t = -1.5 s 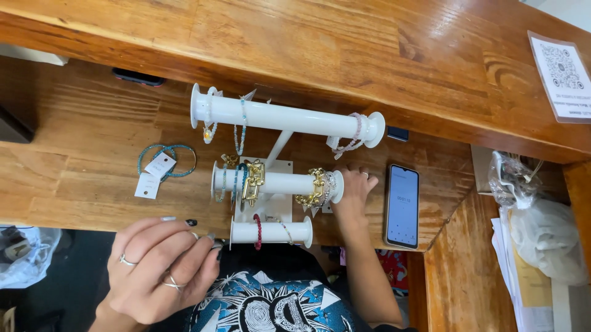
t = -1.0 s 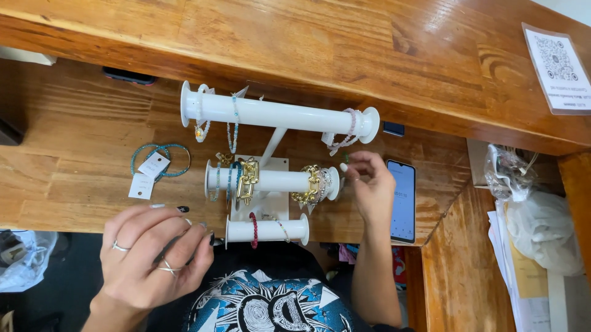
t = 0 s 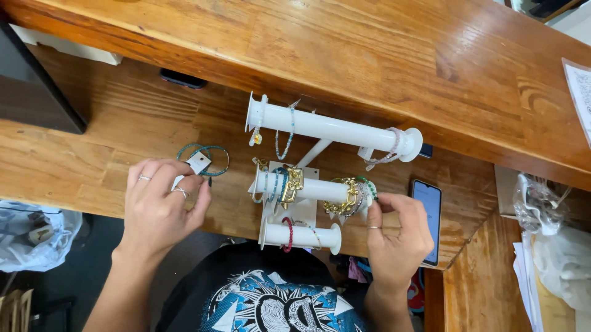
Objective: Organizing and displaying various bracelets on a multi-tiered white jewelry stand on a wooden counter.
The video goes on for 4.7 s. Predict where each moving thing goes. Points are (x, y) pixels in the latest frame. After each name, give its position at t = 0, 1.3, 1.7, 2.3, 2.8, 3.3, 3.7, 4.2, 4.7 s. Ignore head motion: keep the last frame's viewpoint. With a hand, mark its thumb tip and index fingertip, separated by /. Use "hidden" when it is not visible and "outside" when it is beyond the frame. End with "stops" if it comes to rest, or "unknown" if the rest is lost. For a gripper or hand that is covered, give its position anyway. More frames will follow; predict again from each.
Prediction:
turquoise beaded bracelet: (193, 158) (236, 116) (259, 114) (244, 121) (256, 125) (263, 123) stops
turquoise beaded bracelet: (213, 160) (213, 160) (213, 160) (213, 160) (213, 160) (213, 160) (213, 160) (213, 160) (195, 161)
neon yellow and white beaded bracelet: hidden hidden hidden hidden hidden (397, 169) (401, 142) (404, 146) (407, 147)
left hand: (206, 177)/(198, 184) (223, 105)/(227, 105) (244, 110)/(247, 109) (254, 133)/(242, 133) (245, 145)/(261, 146) (231, 161)/(246, 163) (222, 172)/(238, 172) (195, 163)/(209, 160) (182, 157)/(173, 147)
right hand: (375, 199)/(379, 199) (362, 225)/(367, 220) (370, 232)/(374, 226) (374, 205)/(375, 198) (347, 191)/(338, 185) (410, 167)/(408, 168) (421, 136)/(421, 140) (405, 156)/(411, 150) (391, 163)/(402, 149)

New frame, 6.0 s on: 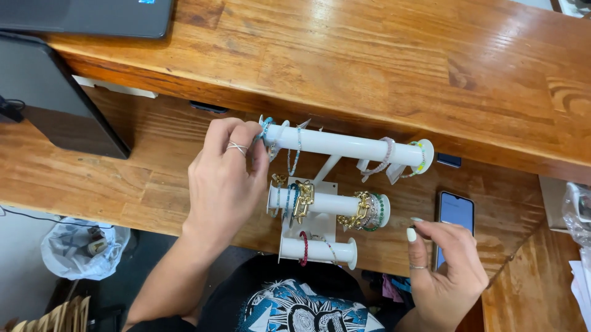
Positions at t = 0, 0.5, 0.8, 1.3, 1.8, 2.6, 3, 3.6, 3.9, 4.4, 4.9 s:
green beaded bracelet: (379, 212) (379, 212) (379, 212) (379, 212) (381, 212) (388, 214) (398, 211) (388, 200) (384, 195) stops
turquoise beaded bracelet: (265, 132) (287, 143) stops
thin gray-green beaded bracelet: (278, 200) (278, 200) (278, 200) (278, 200) (276, 199) (247, 181) (219, 182) (212, 182) stops
thin blue beaded bracelet: (287, 201) (287, 201) (287, 201) (287, 201) (287, 201) (287, 201) (287, 201) (287, 201) (287, 201) (287, 205) (269, 195)
left hand: (255, 142)/(257, 129) (276, 154)/(277, 133) (279, 165)/(278, 131) (261, 223)/(258, 212) (275, 217)/(268, 215) (239, 177)/(241, 175) (203, 177)/(203, 171) (269, 227)/(263, 222) (283, 232)/(269, 215) (287, 224)/(282, 216) (263, 207)/(265, 214)
right hand: (414, 230)/(417, 223) (404, 235)/(406, 229) (396, 229)/(398, 222) (368, 240)/(376, 226) (368, 235)/(370, 229) (380, 236)/(385, 231) (412, 216)/(412, 214) (402, 193)/(402, 191) (411, 192)/(415, 189) (382, 217)/(384, 211) (386, 219)/(383, 218)

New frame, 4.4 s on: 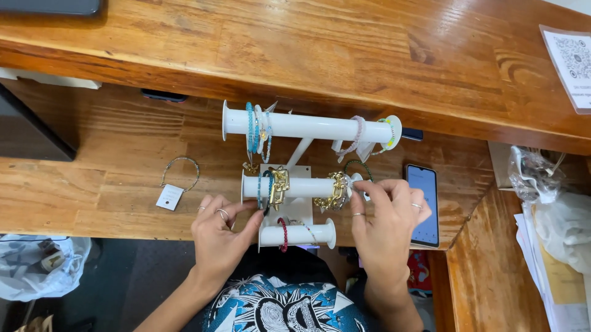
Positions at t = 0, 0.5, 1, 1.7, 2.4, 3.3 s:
thin blue beaded bracelet: (260, 191) (241, 181) (223, 185) hidden hidden hidden
dark teal beaded bracelet: (271, 188) (271, 188) (271, 188) (265, 185) (240, 186) (237, 184)
left hand: (261, 211)/(256, 203) (235, 196)/(237, 202) (214, 188)/(217, 191) (289, 206)/(276, 184) (264, 192)/(263, 183) (232, 182)/(233, 175)
right hand: (354, 193)/(356, 187) (358, 194)/(356, 194) (370, 198)/(373, 197) (365, 188)/(365, 185) (375, 183)/(380, 176) (362, 195)/(359, 194)

